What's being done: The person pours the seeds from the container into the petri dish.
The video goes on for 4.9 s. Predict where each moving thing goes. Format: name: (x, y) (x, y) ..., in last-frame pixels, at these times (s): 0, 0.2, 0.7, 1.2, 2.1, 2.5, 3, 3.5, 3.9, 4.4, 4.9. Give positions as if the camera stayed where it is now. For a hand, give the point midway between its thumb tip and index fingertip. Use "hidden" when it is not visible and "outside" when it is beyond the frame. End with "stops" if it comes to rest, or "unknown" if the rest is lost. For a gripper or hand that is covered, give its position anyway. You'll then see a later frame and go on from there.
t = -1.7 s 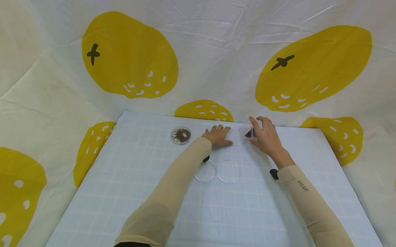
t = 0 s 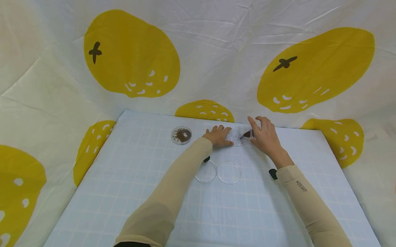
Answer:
clear plastic seed container: (248, 132) (248, 132) (249, 132) (248, 131) (248, 130) (249, 130) (252, 129) (257, 132) (260, 134) (262, 138) (276, 143)

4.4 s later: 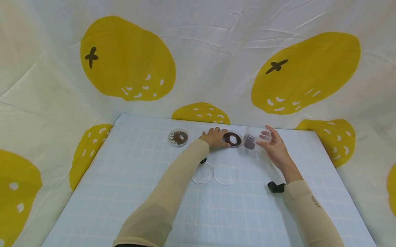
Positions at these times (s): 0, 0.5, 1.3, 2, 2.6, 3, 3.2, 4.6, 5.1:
clear plastic seed container: (257, 139) (270, 143) (284, 158) (287, 158) stops
right hand: (262, 134) (276, 141) (289, 155) (296, 155) (291, 139) (268, 131) (262, 130) (257, 144) (256, 143)

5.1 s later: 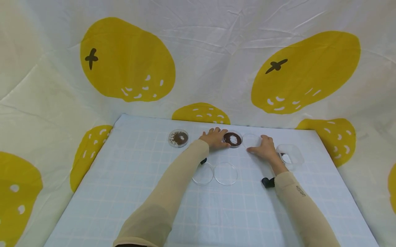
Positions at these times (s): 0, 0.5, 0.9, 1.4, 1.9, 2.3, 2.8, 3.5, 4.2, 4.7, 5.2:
clear petri dish lid: (252, 141) (252, 141) (252, 139) (248, 136) (240, 135) (235, 135) (231, 136) (230, 136) stops
right hand: (257, 143) (256, 141) (254, 139) (248, 135) (240, 132) (236, 133) (231, 134) (229, 135) (229, 136) (232, 136) (237, 148)

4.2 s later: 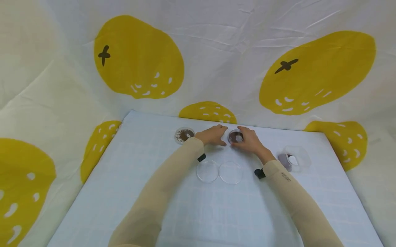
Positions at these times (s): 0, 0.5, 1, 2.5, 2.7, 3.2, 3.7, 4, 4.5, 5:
clear plastic seed container: (294, 158) (294, 158) (294, 158) (294, 158) (294, 159) (293, 158) (288, 156) (279, 153) (268, 152) (254, 150)
left hand: (227, 137) (215, 142) (202, 160) (199, 171) stops
right hand: (236, 135) (239, 136) (244, 148) (300, 157) (301, 157) (300, 159) (296, 155) (286, 153) (272, 151) (258, 151)

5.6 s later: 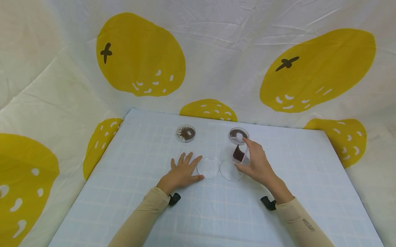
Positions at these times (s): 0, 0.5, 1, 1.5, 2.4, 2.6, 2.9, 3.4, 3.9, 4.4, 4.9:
clear plastic seed container: (236, 152) (226, 156) (221, 158) (219, 158) (220, 157) stops
right hand: (240, 153) (230, 157) (224, 160) (222, 161) stops

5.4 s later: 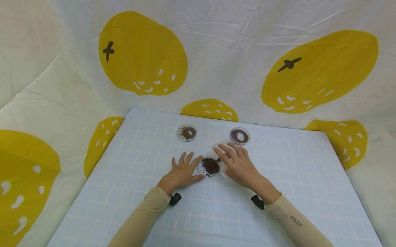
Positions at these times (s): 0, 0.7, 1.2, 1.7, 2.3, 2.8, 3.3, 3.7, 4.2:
clear plastic seed container: (222, 154) (227, 154) (235, 154) (243, 151) (263, 147) (279, 148) (283, 151) stops
right hand: (220, 160) (229, 156) (240, 152) (249, 152) (267, 149) (284, 149) (287, 151) (290, 149) (275, 145)

